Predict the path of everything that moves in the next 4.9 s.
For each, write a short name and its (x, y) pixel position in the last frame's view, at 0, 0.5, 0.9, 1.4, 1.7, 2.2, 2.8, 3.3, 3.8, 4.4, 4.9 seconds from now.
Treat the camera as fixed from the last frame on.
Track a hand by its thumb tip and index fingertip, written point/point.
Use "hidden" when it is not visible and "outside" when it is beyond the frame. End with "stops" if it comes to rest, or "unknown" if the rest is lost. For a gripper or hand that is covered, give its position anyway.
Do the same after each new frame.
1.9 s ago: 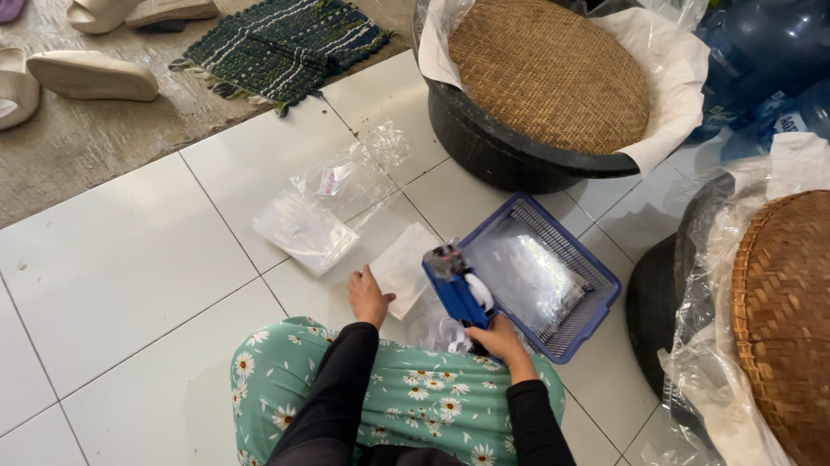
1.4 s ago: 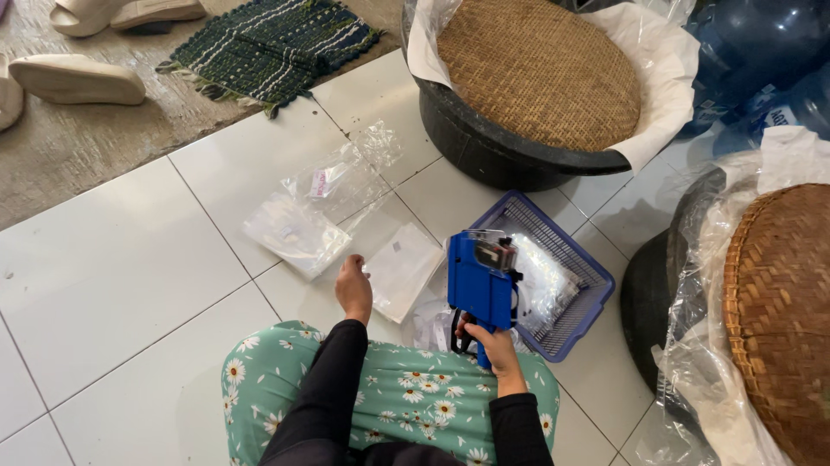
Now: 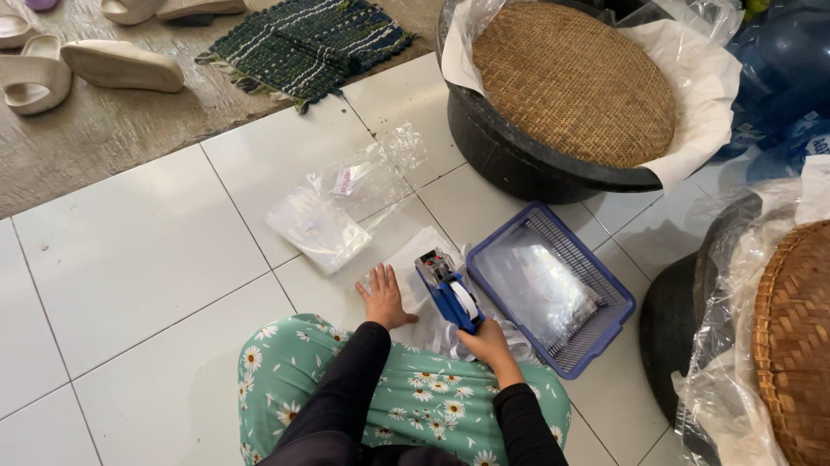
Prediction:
blue price label gun: (450, 293) (439, 293) (460, 303) (463, 299) (466, 297) (488, 289) (514, 290) (453, 287) (439, 284) (463, 303) (472, 297)
small clear plastic bag: (410, 268) (410, 268) (410, 268) (410, 268) (414, 272) (414, 257) (548, 289) (548, 289) (548, 289) hidden hidden
left hand: (419, 320)/(386, 263) (415, 317)/(386, 262) (417, 283)/(411, 247) (414, 287)/(416, 257) (400, 287)/(370, 263) (373, 248)/(378, 245) (465, 261)/(448, 239) (418, 315)/(379, 259) (420, 314)/(382, 261) (417, 315)/(404, 254) (431, 312)/(423, 260)
right hand: (454, 330)/(464, 326) (453, 329)/(461, 318) (471, 344)/(478, 335) (470, 339)/(479, 333) (469, 339)/(478, 334) (479, 334)/(477, 323) (496, 333)/(491, 323) (457, 328)/(462, 324) (449, 323)/(459, 320) (474, 343)/(485, 333) (478, 339)/(483, 337)

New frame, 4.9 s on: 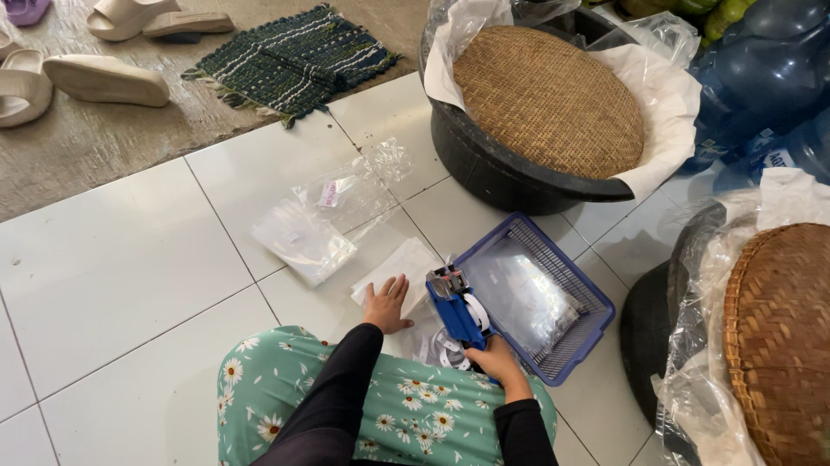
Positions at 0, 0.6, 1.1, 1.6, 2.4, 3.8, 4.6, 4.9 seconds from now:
blue price label gun: (458, 308) (461, 304) (516, 296) (514, 298) (433, 299) (457, 307) (498, 298) (547, 319)
small clear plastic bag: (399, 274) (401, 281) (428, 260) (538, 294) (538, 294) hidden hidden hidden
small clear plastic bag: hidden hidden hidden hidden (400, 278) (400, 278) (406, 261) (490, 273)
left hand: (418, 324)/(409, 272) (365, 286)/(362, 285) (393, 259)/(397, 261) (455, 288)/(421, 251) (401, 318)/(369, 267) (397, 300)/(361, 258) (369, 254)/(375, 257) (435, 259)/(438, 262)
right hand: (464, 350)/(470, 349) (463, 347)/(467, 338) (493, 336)/(490, 326) (493, 338)/(490, 330) (444, 340)/(452, 331) (463, 350)/(468, 345) (478, 341)/(478, 330) (508, 357)/(504, 343)

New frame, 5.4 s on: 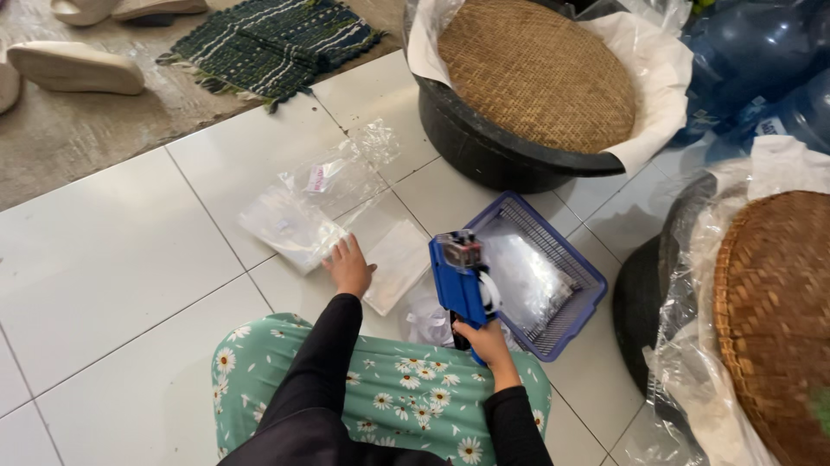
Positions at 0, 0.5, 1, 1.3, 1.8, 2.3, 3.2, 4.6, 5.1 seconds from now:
blue price label gun: (463, 280) (434, 278) (419, 276) (437, 292) (454, 292) (452, 288) (537, 288) (424, 282) (452, 290)
small clear plastic bag: (396, 263) (396, 263) (396, 263) (396, 263) (396, 263) (395, 263) (481, 253) (520, 272) (520, 272)
left hand: (377, 263)/(350, 227) (395, 295)/(364, 250) (393, 297)/(366, 251) (394, 297)/(366, 249) (388, 299)/(403, 257) (377, 275)/(351, 247) (434, 247)/(436, 245) (402, 313)/(363, 257) (406, 288)/(402, 249)
right hand: (457, 323)/(458, 315) (440, 320)/(448, 323) (435, 314)/(443, 306) (454, 329)/(460, 318) (463, 330)/(469, 320) (462, 328)/(467, 322) (527, 339)/(510, 329) (440, 318)/(445, 310) (459, 332)/(465, 325)

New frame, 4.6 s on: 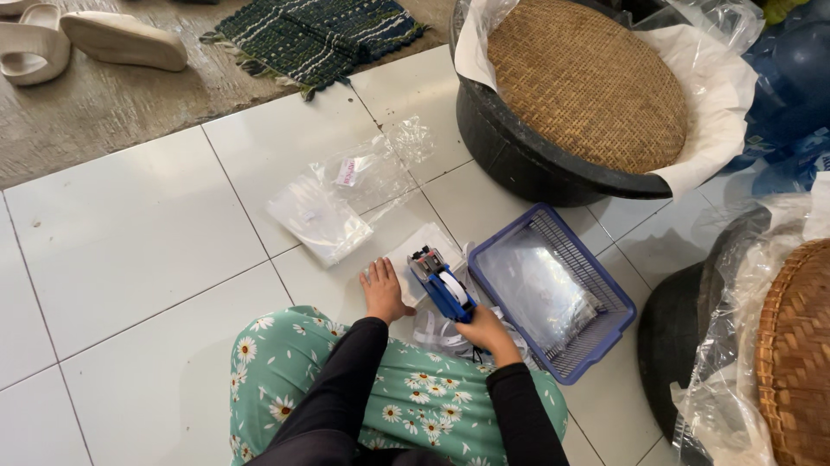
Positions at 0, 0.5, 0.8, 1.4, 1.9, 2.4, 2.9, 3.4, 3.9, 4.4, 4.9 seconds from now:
blue price label gun: (442, 285) (470, 296) (479, 294) (475, 291) (531, 297) (478, 288) (440, 277) (461, 302) (474, 295) (471, 294) (494, 291)
small clear plastic bag: (410, 259) (410, 259) (410, 259) (411, 262) (495, 256) (544, 287) (544, 287) hidden hidden hidden hidden
left hand: (417, 314)/(384, 253) (424, 289)/(424, 250) (423, 293)/(413, 245) (366, 254)/(369, 253) (462, 248)/(461, 248) (411, 294)/(379, 240) (419, 314)/(381, 252) (419, 315)/(393, 247) (422, 297)/(413, 243) (375, 264)/(371, 258) (369, 254)/(372, 253)
right hand: (456, 324)/(461, 316) (473, 340)/(479, 333) (476, 336)/(479, 328) (474, 336)/(479, 325) (508, 344)/(498, 329) (474, 329)/(477, 323) (450, 317)/(459, 307) (474, 345)/(485, 335) (477, 338)/(480, 330) (473, 337)/(478, 334) (483, 335)/(482, 324)

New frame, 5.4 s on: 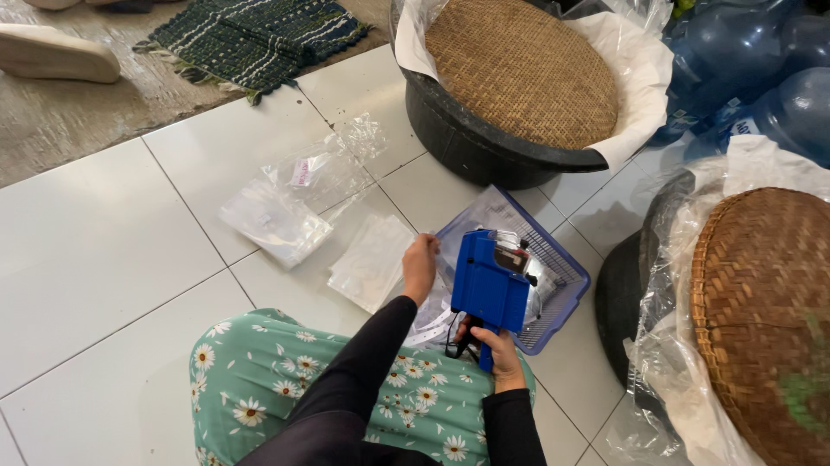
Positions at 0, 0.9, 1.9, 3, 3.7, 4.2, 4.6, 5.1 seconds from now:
blue price label gun: (492, 282) (415, 275) (434, 290) (454, 273) (497, 286) (423, 268) (405, 269) (431, 289)
small clear plastic bag: (475, 233) (504, 266) (504, 266) hidden hidden hidden hidden hidden
small clear plastic bag: hidden (377, 255) (377, 255) (381, 257) (463, 252) (505, 266) (505, 266) hidden
left hand: (435, 237)/(434, 239) (386, 304)/(348, 248) (383, 305)/(382, 245) (348, 248)/(344, 240) (440, 240)/(421, 229) (384, 296)/(347, 248) (384, 297)/(347, 249) (384, 296)/(373, 243)
right hand: (474, 329)/(467, 317) (428, 313)/(434, 302) (446, 330)/(455, 323) (452, 314)/(456, 301) (484, 335)/(473, 324) (436, 309)/(443, 309) (421, 308)/(429, 299) (451, 327)/(457, 316)

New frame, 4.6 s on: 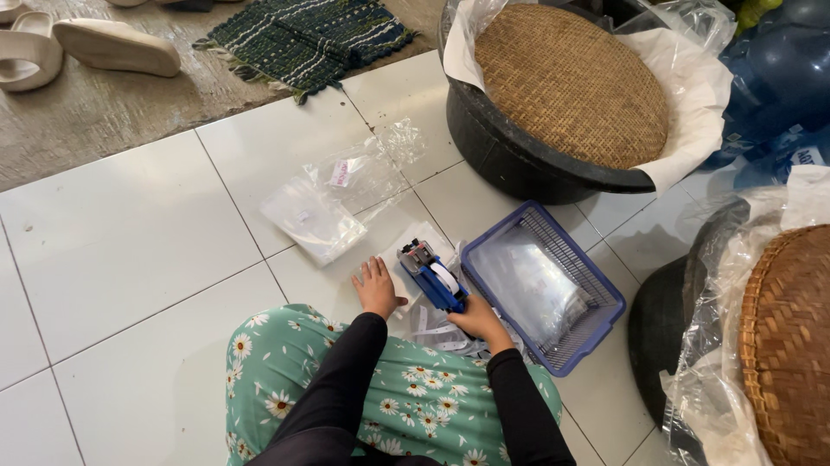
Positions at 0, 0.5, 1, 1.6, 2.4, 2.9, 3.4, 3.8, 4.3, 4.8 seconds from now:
blue price label gun: (432, 276) (456, 297) (471, 293) (484, 289) (535, 292) (458, 280) (432, 274) (452, 292) (466, 297) (466, 295)
small clear plastic bag: (403, 259) (403, 259) (403, 259) (410, 265) (492, 257) (534, 281) (534, 281) hidden hidden hidden
left hand: (409, 302)/(376, 251) (409, 301)/(402, 246) (405, 306)/(390, 244) (365, 256)/(366, 258) (464, 253)/(456, 248) (395, 286)/(378, 249) (397, 285)/(379, 248) (397, 284)/(380, 249) (400, 271)/(413, 254) (397, 289)/(400, 246)
right hand: (445, 316)/(453, 307) (474, 338)/(480, 327) (477, 335)/(484, 331) (480, 332)/(483, 319) (518, 341)/(506, 329) (463, 321)/(467, 319) (447, 313)/(451, 301) (470, 329)/(475, 315) (477, 338)/(487, 327) (478, 338)/(487, 332)

